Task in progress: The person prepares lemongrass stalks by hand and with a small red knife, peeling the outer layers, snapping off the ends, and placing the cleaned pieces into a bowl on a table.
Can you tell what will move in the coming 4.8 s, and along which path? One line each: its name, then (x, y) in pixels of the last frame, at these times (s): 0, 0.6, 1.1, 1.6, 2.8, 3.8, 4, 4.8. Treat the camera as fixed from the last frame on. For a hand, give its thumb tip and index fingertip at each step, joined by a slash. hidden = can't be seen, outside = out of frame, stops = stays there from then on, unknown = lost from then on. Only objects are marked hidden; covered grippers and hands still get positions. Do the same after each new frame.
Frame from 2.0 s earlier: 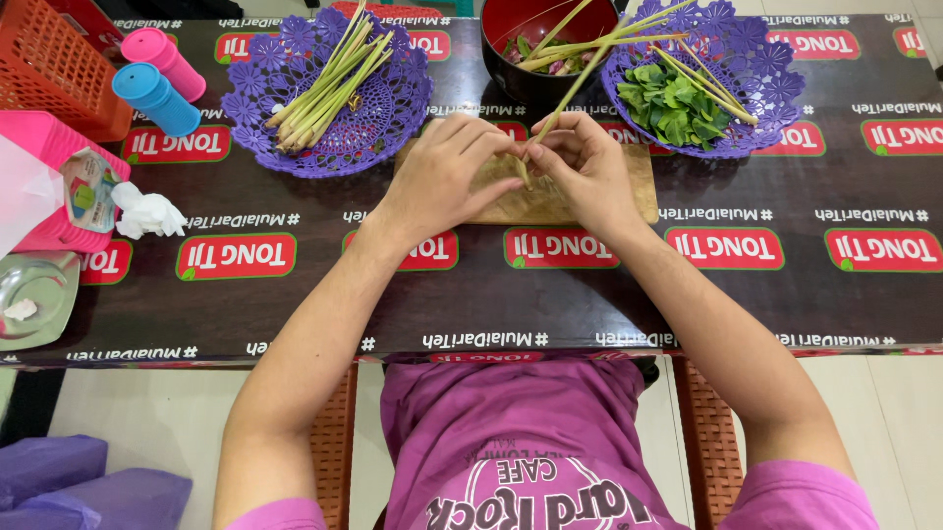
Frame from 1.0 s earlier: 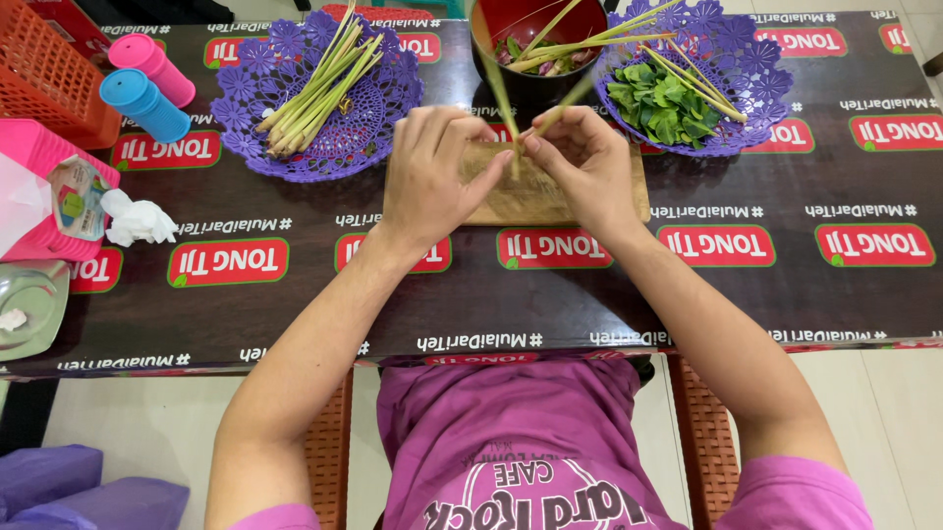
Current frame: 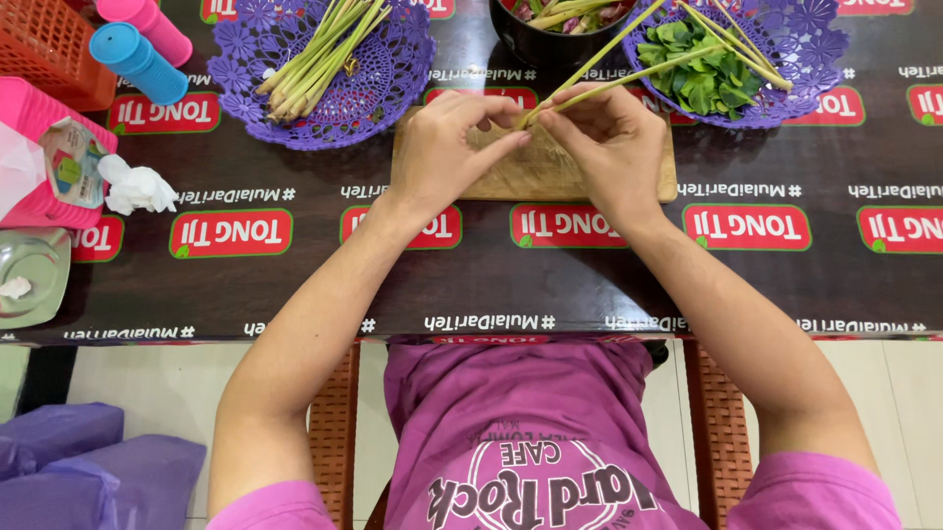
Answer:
thin lemongrass stalk: (619, 81) (639, 83) (635, 93) (646, 75) (592, 69) (628, 123) (636, 119) (641, 109)
peeled lemongrass outer layer: (597, 57) (598, 53) (609, 74) hidden hidden hidden hidden hidden
left hand: (528, 136)/(517, 115) (519, 116)/(517, 116) (516, 106)/(516, 107) (518, 117)/(517, 112) (545, 177)/(521, 126) (520, 122)/(514, 117) (511, 108)/(515, 117) (519, 118)/(526, 108)
right hand: (542, 115)/(556, 104) (545, 108)/(563, 102) (549, 105)/(566, 104) (557, 99)/(574, 96) (553, 105)/(565, 87) (537, 126)/(547, 122) (543, 119)/(558, 118) (546, 113)/(559, 108)

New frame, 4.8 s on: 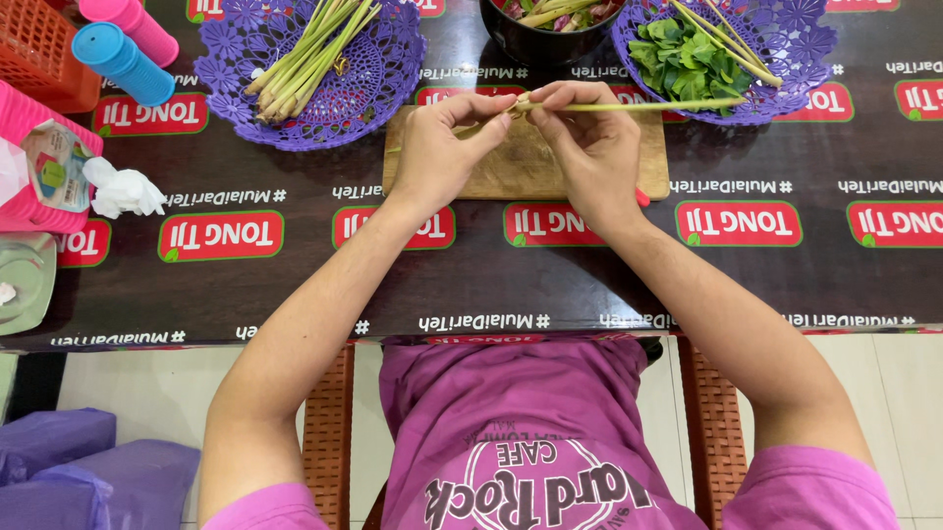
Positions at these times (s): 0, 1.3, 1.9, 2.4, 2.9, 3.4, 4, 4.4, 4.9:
thin lemongrass stalk: (631, 106) (438, 113) (482, 159) (462, 139) (461, 130) (440, 139) (423, 118) (426, 124) (431, 149)
left hand: (509, 116)/(516, 106) (508, 116)/(528, 99) (517, 131)/(532, 95) (504, 119)/(519, 109) (502, 114)/(513, 102) (520, 118)/(522, 109) (513, 119)/(517, 129) (513, 120)/(518, 108) (515, 138)/(516, 106)
right hand: (536, 111)/(549, 106) (517, 123)/(526, 115) (531, 115)/(537, 115) (553, 102)/(554, 109) (562, 96)/(558, 99) (530, 113)/(549, 113) (547, 108)/(570, 110) (538, 117)/(541, 90) (527, 126)/(530, 124)

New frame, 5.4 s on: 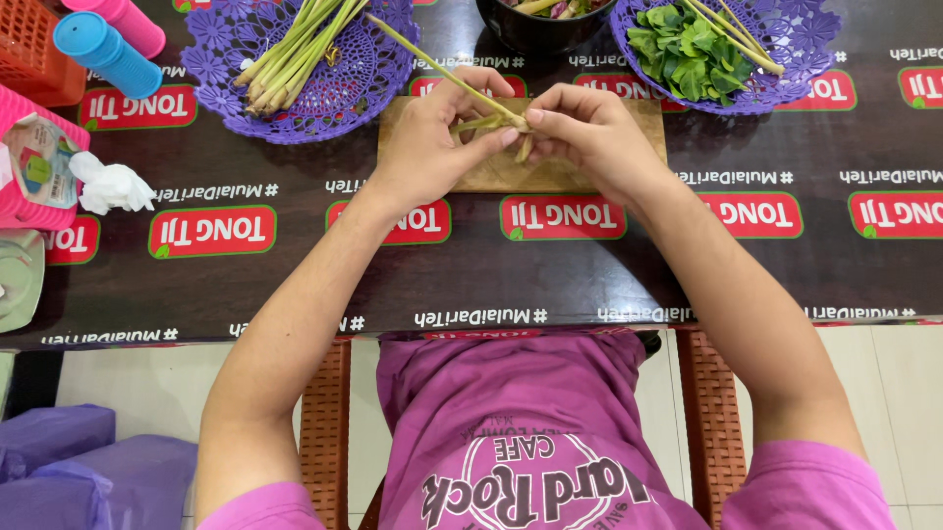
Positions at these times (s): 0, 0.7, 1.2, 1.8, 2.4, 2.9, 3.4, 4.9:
thin lemongrass stalk: (449, 77) (424, 163) (591, 154) (628, 97) (632, 89) (604, 146) (626, 79) (605, 83)
left hand: (516, 134)/(509, 97) (509, 148)/(502, 102) (511, 138)/(521, 112) (494, 118)/(506, 109) (515, 105)/(512, 108) (507, 105)/(505, 117) (506, 115)/(505, 120) (508, 96)/(517, 93)
right hand: (528, 118)/(531, 126) (506, 144)/(491, 129) (515, 132)/(521, 127) (519, 112)/(528, 104) (528, 98)/(539, 88) (514, 115)/(525, 84) (524, 108)/(529, 96) (538, 97)/(539, 87)

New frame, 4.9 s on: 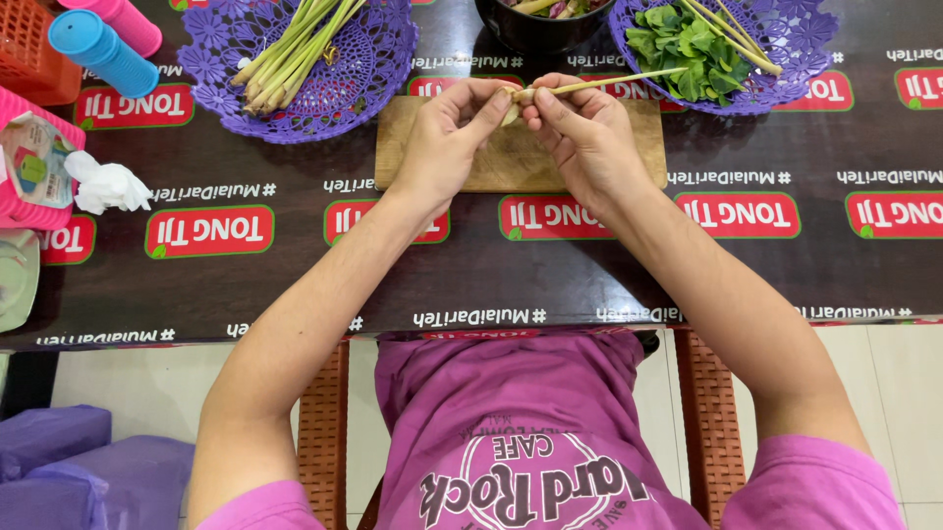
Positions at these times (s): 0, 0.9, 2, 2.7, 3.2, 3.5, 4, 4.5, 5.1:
thin lemongrass stalk: (604, 82) (642, 71) (593, 86) (561, 130) (557, 132) (558, 130) (558, 125) stops
peeled lemongrass outer layer: hidden (433, 232) hidden hidden hidden hidden hidden hidden (417, 148)
small red-handled knife: (629, 182) (629, 182) (629, 182) (639, 171) (518, 174) (511, 175) (502, 169) (529, 181) (563, 157)
left hand: (507, 95)/(516, 92) (513, 114)/(523, 138) (479, 117)/(475, 136) (474, 160)/(475, 152) (477, 163)/(475, 155) (480, 158)/(475, 155) (480, 156)/(476, 152) (476, 161)/(473, 157) (462, 89)/(457, 69)
right hand: (537, 97)/(538, 86) (514, 115)/(523, 111) (545, 136)/(578, 135) (654, 177)/(658, 187) (529, 185)/(524, 162) (530, 197)/(522, 179) (540, 204)/(511, 166) (547, 208)/(538, 182) (567, 165)/(564, 147)

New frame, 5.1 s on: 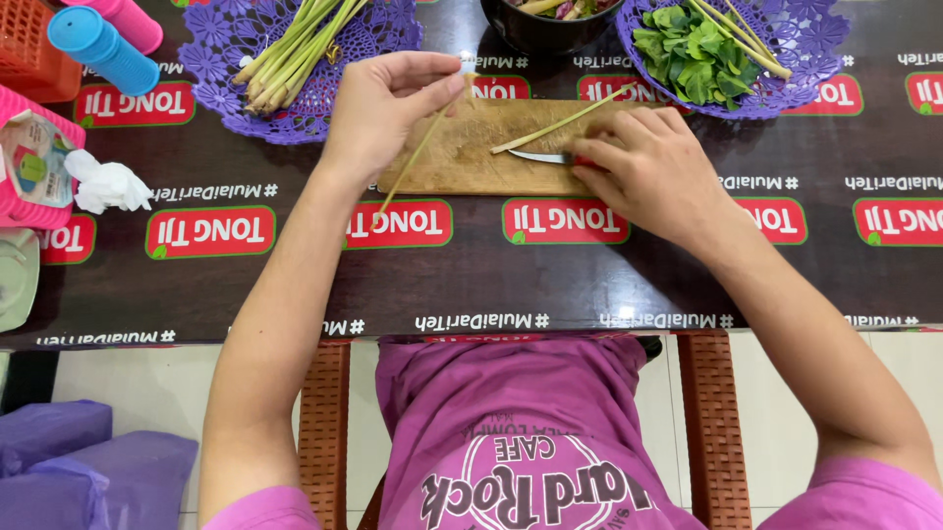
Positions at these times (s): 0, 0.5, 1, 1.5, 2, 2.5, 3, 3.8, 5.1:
thin lemongrass stalk: (560, 124) (560, 124) (560, 124) (560, 124) (560, 124) (560, 124) (554, 125) (725, 63) hidden
peeled lemongrass outer layer: (420, 147) (512, 95) (478, 98) (467, 141) (485, 137) outside hidden hidden hidden
left hand: (467, 87)/(462, 66) (502, 102)/(511, 88) (491, 94)/(506, 72) (465, 84)/(489, 106) (459, 92)/(484, 86) (495, 116)/(490, 73) (503, 153)/(497, 137) (509, 113)/(500, 75) (376, 43)/(376, 17)
right hand: (572, 166)/(569, 147) (534, 91)/(538, 85) (521, 113)/(529, 113) (476, 165)/(489, 166) (491, 161)/(497, 144) outside (571, 125)/(554, 108) (723, 68)/(721, 63) (578, 100)/(570, 99)

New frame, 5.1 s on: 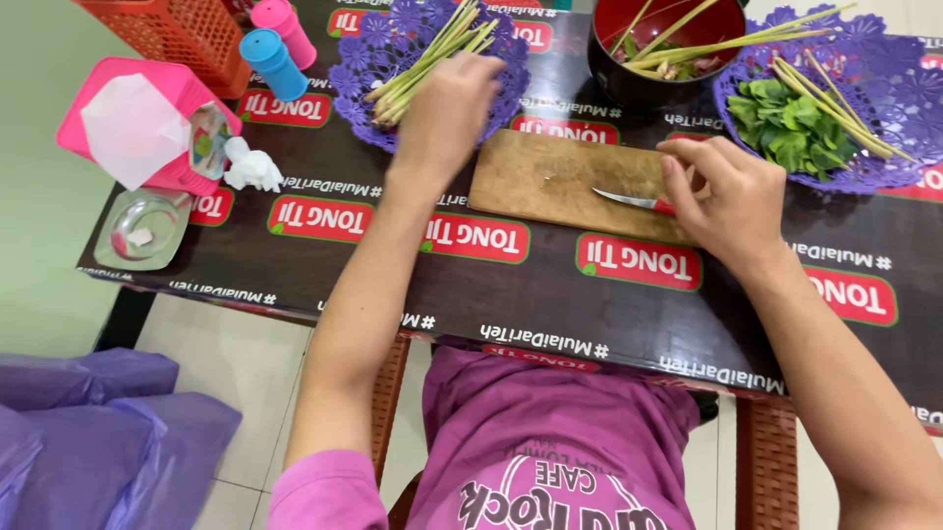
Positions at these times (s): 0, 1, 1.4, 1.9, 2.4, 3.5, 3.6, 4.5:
lemongrass stalk with pale base: hidden (434, 71) (514, 76) (552, 125) (602, 113) (581, 112) (583, 110) (578, 164)
left hand: (497, 85)/(501, 65) (430, 71)/(433, 58) (540, 105)/(537, 84) (612, 179)/(606, 162) (624, 180)/(619, 168) (604, 139)/(601, 140) (608, 138)/(597, 143) (582, 133)/(597, 101)
right hand: (671, 153)/(662, 152) (674, 160)/(658, 157) (666, 160)/(656, 153) (610, 195)/(615, 170) (603, 215)/(622, 194) (612, 199)/(630, 197) (612, 194)/(632, 194) (683, 146)/(679, 156)

